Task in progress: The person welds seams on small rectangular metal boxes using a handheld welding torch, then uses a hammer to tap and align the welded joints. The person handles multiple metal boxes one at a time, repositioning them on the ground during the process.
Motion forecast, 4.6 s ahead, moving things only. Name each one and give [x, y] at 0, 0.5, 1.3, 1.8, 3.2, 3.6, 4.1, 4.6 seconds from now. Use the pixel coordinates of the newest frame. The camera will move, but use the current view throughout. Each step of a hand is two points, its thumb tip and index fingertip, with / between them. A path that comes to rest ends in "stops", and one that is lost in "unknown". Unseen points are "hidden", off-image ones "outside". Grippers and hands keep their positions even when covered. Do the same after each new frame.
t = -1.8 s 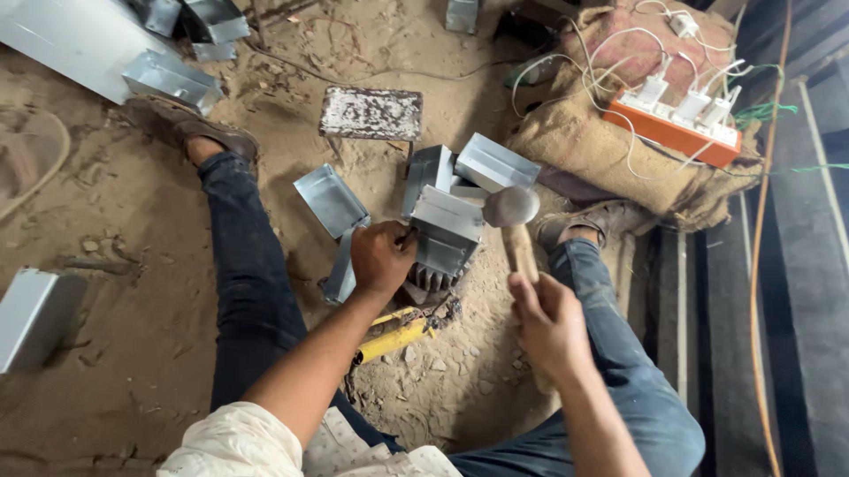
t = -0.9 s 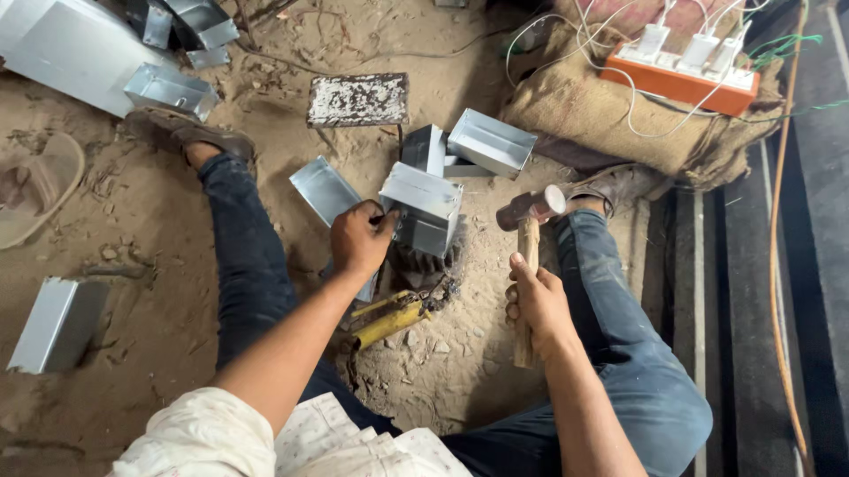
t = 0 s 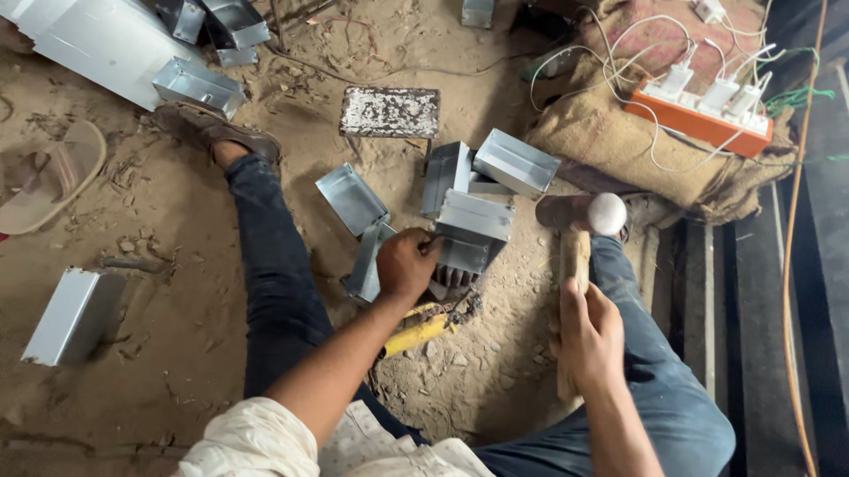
wooden-handled hammer: [576, 260] [475, 237] [495, 215] [482, 204] [538, 290] [509, 300] [507, 282] [528, 272]
rectangular sheet-metal box: [471, 231] [480, 238] [474, 236] [473, 234] [435, 223] [428, 227] stops
left hand: [439, 238]/[428, 243] [444, 239]/[433, 246] [444, 242]/[434, 248] [444, 241]/[433, 250] [421, 235]/[431, 218] [416, 249]/[428, 224] stops
right hand: [568, 280]/[554, 301] [483, 260]/[512, 284] [492, 240]/[513, 271] [488, 223]/[514, 255] [522, 310]/[517, 318] [505, 310]/[500, 321] [503, 298]/[500, 317] [521, 287]/[513, 307]

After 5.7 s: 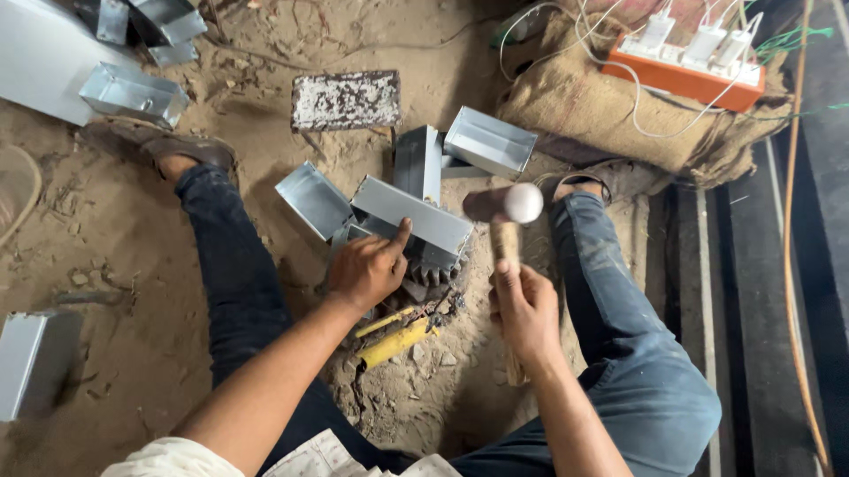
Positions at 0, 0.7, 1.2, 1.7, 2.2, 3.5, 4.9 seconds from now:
wooden-handled hammer: [505, 248] [500, 252] [489, 267] [488, 277] [481, 284] [538, 270] [498, 250]
left hand: [397, 255]/[408, 216] [395, 253]/[409, 217] [397, 254]/[406, 217] [397, 252]/[404, 215] [398, 250]/[403, 217] [419, 219]/[412, 213] [407, 210]/[409, 194]
right hand: [500, 263]/[493, 287] [495, 267]/[491, 294] [489, 281]/[492, 302] [485, 292]/[491, 299] [480, 304]/[497, 322] [516, 283]/[515, 306] [487, 267]/[496, 292]

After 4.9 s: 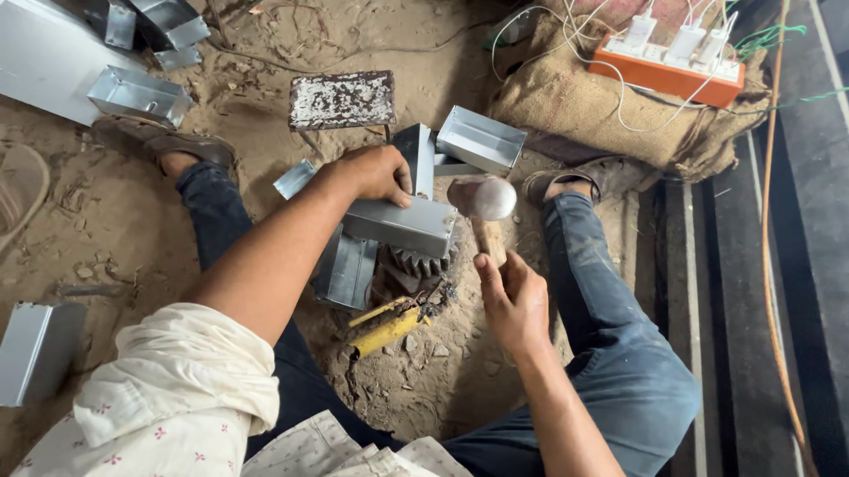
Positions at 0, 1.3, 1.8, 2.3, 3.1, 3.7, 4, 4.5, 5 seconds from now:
wooden-handled hammer: [490, 242] [516, 259] [518, 256] [509, 261] [495, 252] [491, 244] [489, 248] [499, 229] [502, 233]
rectangular sheet-metal box: [399, 223] [395, 220] [401, 202] [402, 209] [408, 213] [410, 213] stops
left hand: [403, 207]/[404, 192] [400, 205]/[409, 194] [383, 191]/[386, 184] [412, 228]/[397, 215] [403, 225]/[410, 184] [400, 229]/[409, 185] stops
right hand: [478, 259]/[488, 283] [509, 265]/[501, 287] [510, 269]/[505, 290] [501, 273]/[499, 298] [484, 266]/[497, 286] [484, 262]/[492, 288] [484, 259]/[497, 281] [490, 243]/[495, 270] [494, 240]/[495, 265]

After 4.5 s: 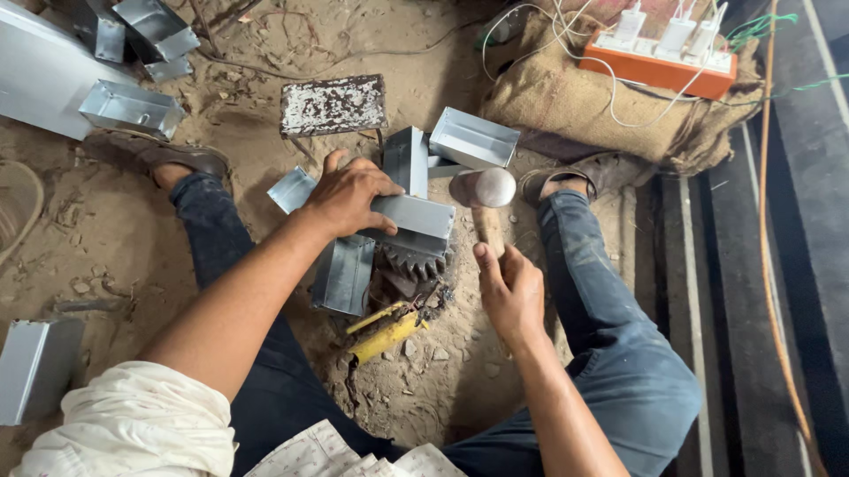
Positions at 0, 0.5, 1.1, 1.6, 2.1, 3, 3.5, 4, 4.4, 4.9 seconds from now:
wooden-handled hammer: [488, 231] [491, 234] [513, 261] [510, 259] [509, 259] [504, 259] [504, 259] [501, 249] [502, 235] [495, 237]
left hand: [392, 236]/[397, 191] [391, 237]/[399, 193] [393, 233]/[396, 190] [405, 234]/[398, 196] [393, 261]/[384, 217] [390, 259]/[389, 219] [390, 260]/[389, 218] [388, 257]/[387, 219] stops
right hand: [479, 245]/[486, 272] [482, 242]/[486, 266] [492, 269]/[497, 287] [489, 269]/[494, 286] [489, 270]/[495, 286] [485, 271]/[491, 287] [484, 271]/[492, 291] [500, 259]/[492, 289] [497, 248]/[488, 267] [487, 254]/[493, 284]

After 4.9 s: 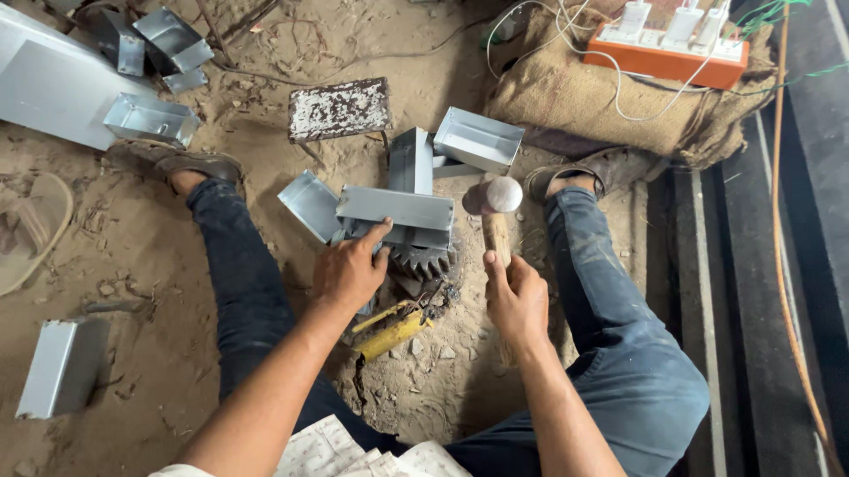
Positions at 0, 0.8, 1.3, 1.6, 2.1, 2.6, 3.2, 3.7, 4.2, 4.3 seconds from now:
wooden-handled hammer: [496, 238] [502, 247] [483, 244] [485, 250] [514, 260] stops
rectangular sheet-metal box: [394, 217] [408, 219] [409, 221] [409, 225] [402, 222] [402, 228] [396, 230] [404, 234] [413, 201] [416, 183]
left hand: [385, 255]/[386, 226] [395, 233]/[409, 193] [397, 237]/[412, 198] [398, 238]/[412, 198] [383, 233]/[399, 203] [398, 196]/[403, 197] [391, 258]/[394, 251] [396, 228]/[396, 218] [402, 201]/[405, 191] [407, 198]/[403, 190]
right hand: [488, 256]/[494, 285] [494, 261]/[495, 289] [478, 266]/[492, 290] [479, 267]/[496, 295] [508, 269]/[505, 298] stops

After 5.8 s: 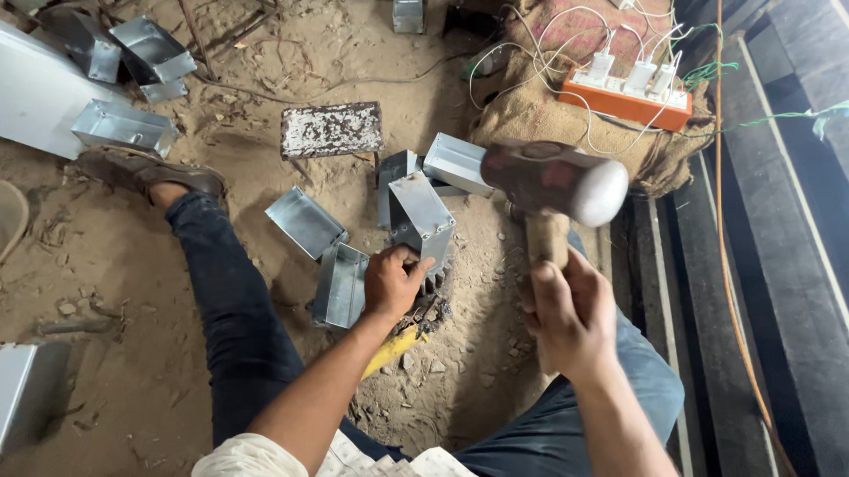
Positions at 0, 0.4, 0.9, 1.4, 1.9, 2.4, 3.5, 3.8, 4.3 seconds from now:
wooden-handled hammer: [548, 241] [488, 245] [486, 243] [480, 243] [478, 247] [460, 255] [480, 254] [466, 248] [490, 264]
right hand: [536, 272]/[521, 274] [486, 266]/[509, 298] [485, 258]/[501, 267] [479, 271]/[502, 289] [474, 274]/[502, 289] [459, 275]/[486, 287] [475, 279]/[479, 278] [466, 273]/[468, 281] [486, 284]/[493, 271]

